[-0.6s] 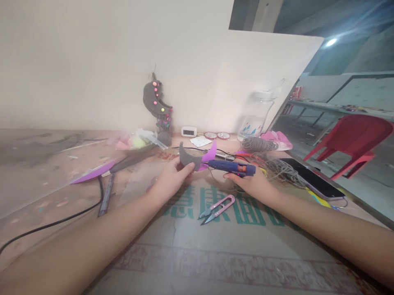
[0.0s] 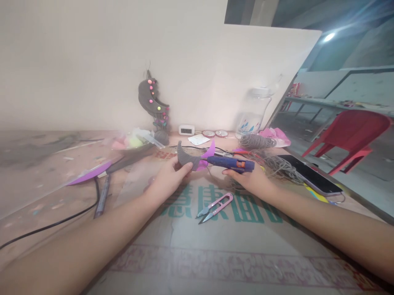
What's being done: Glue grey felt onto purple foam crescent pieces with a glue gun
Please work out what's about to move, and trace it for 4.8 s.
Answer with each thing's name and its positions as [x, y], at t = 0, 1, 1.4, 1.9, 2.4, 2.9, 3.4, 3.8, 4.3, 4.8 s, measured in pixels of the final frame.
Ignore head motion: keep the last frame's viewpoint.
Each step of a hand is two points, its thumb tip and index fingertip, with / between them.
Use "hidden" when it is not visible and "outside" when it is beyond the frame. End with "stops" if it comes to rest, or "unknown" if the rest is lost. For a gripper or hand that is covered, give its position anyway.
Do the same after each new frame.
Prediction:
dark blue glue gun: [232, 164] [253, 126] [216, 128] [212, 134] stops
purple foam crescent partly covered in grey: [196, 162] [200, 165] [201, 166] [198, 163] [196, 161] [204, 173] [207, 180] [209, 184] [210, 185] [202, 166]
right hand: [222, 171]/[226, 165] [245, 131]/[240, 146] [214, 132]/[215, 132] [228, 129]/[228, 128] [215, 176]/[209, 177] [232, 155]/[231, 157] [222, 168]/[215, 158] [214, 179]/[211, 175] [214, 177]/[216, 178] [222, 172]/[219, 168]

